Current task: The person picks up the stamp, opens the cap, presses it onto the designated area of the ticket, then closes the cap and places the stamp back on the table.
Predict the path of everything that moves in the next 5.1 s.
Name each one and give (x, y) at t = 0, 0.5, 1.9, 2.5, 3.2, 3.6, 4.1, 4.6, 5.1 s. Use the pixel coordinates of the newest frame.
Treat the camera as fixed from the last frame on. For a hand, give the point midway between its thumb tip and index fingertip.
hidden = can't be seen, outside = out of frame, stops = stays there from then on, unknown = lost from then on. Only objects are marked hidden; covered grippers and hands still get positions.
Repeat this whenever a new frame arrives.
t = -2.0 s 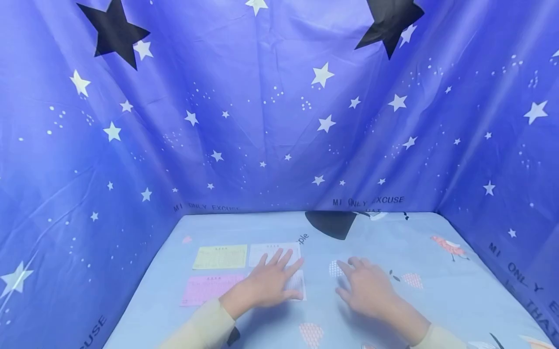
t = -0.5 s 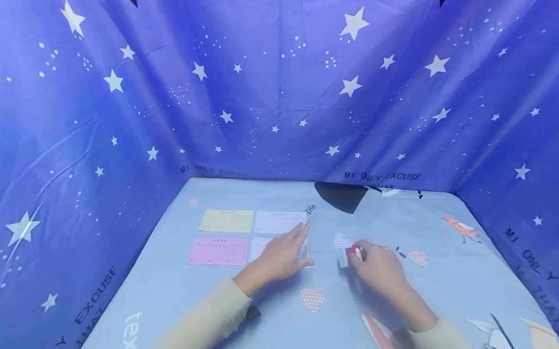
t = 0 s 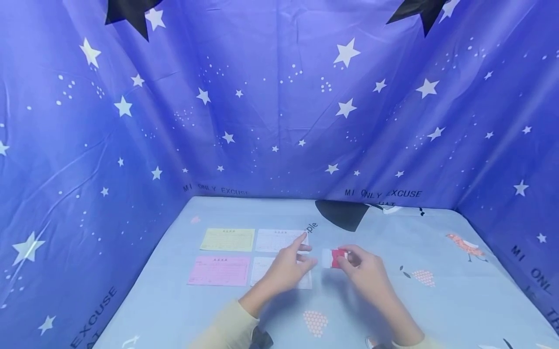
red and white stamp: (335, 258) (325, 244) (323, 251) (319, 255) (318, 257) (319, 258) (320, 260) (321, 263) (322, 264)
small white stamp cap: (324, 258) (311, 243) (310, 251) (306, 255) (305, 258) (306, 258) (307, 260) (308, 263) (309, 265)
left hand: (316, 245) (311, 234) (314, 243) (311, 249) (310, 249) (311, 249) (308, 257) (307, 263) (310, 265)
right hand: (343, 254) (332, 240) (329, 245) (324, 252) (323, 254) (322, 255) (322, 257) (323, 260) (327, 261)

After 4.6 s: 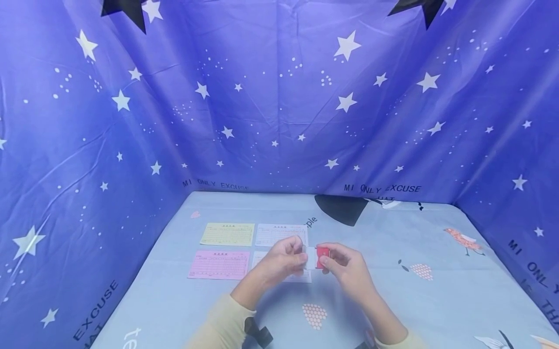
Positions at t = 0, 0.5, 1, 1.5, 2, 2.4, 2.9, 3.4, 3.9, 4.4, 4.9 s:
small white stamp cap: (307, 258) (309, 260) (308, 259) (307, 262) (308, 265) (304, 264) (298, 265) (246, 274) (239, 275) (221, 283) (211, 286)
left hand: (306, 258) (309, 259) (310, 258) (308, 264) (314, 263) (311, 264) (300, 262) (251, 271) (242, 274) (224, 280) (214, 281)
right hand: (323, 255) (326, 256) (326, 254) (324, 257) (325, 259) (326, 260) (336, 252) (332, 250) (335, 247) stops

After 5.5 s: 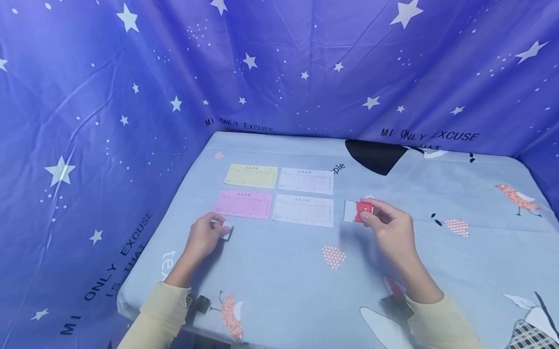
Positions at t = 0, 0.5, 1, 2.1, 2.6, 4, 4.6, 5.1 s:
red and white stamp: (359, 211) (359, 212) (359, 212) (358, 214) (358, 213) (364, 213) (371, 212) (377, 213)
small white stamp cap: (226, 232) (220, 232) (215, 232) (213, 231) (214, 228) hidden hidden hidden
left hand: (229, 227) (222, 227) (217, 227) (214, 227) (214, 226) (275, 197) (285, 202) (283, 207)
right hand: (368, 205) (367, 206) (367, 207) (366, 208) (367, 208) (373, 208) (379, 206) (385, 208)

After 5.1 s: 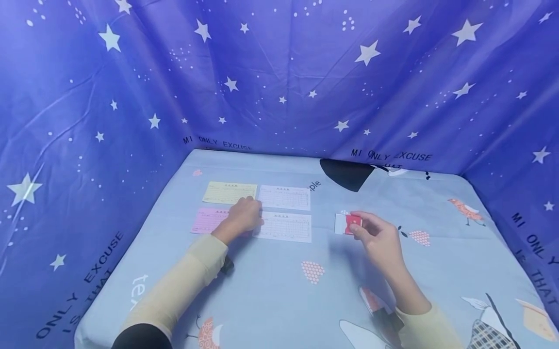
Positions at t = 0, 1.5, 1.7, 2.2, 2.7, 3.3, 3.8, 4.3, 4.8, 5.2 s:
red and white stamp: (349, 224) (356, 225) (356, 225) (354, 228) (352, 233) (346, 242) (338, 250) (335, 254) stops
white paper ticket: (285, 227) (296, 228) (302, 232) (309, 242) (310, 244) stops
left hand: (263, 221) (275, 218) (280, 222) (288, 231) (290, 234) stops
right hand: (357, 219) (363, 220) (365, 220) (362, 227) (358, 234) (349, 244) (341, 255) (338, 260) stops

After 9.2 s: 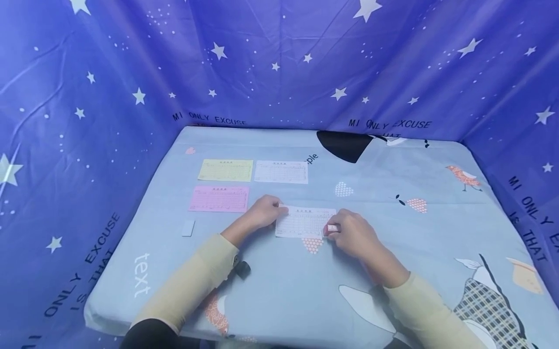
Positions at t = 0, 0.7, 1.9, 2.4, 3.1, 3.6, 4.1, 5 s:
white paper ticket: (306, 222) (306, 221) (285, 203) stops
left hand: (290, 214) (285, 215) (264, 195) (263, 189) (260, 166) stops

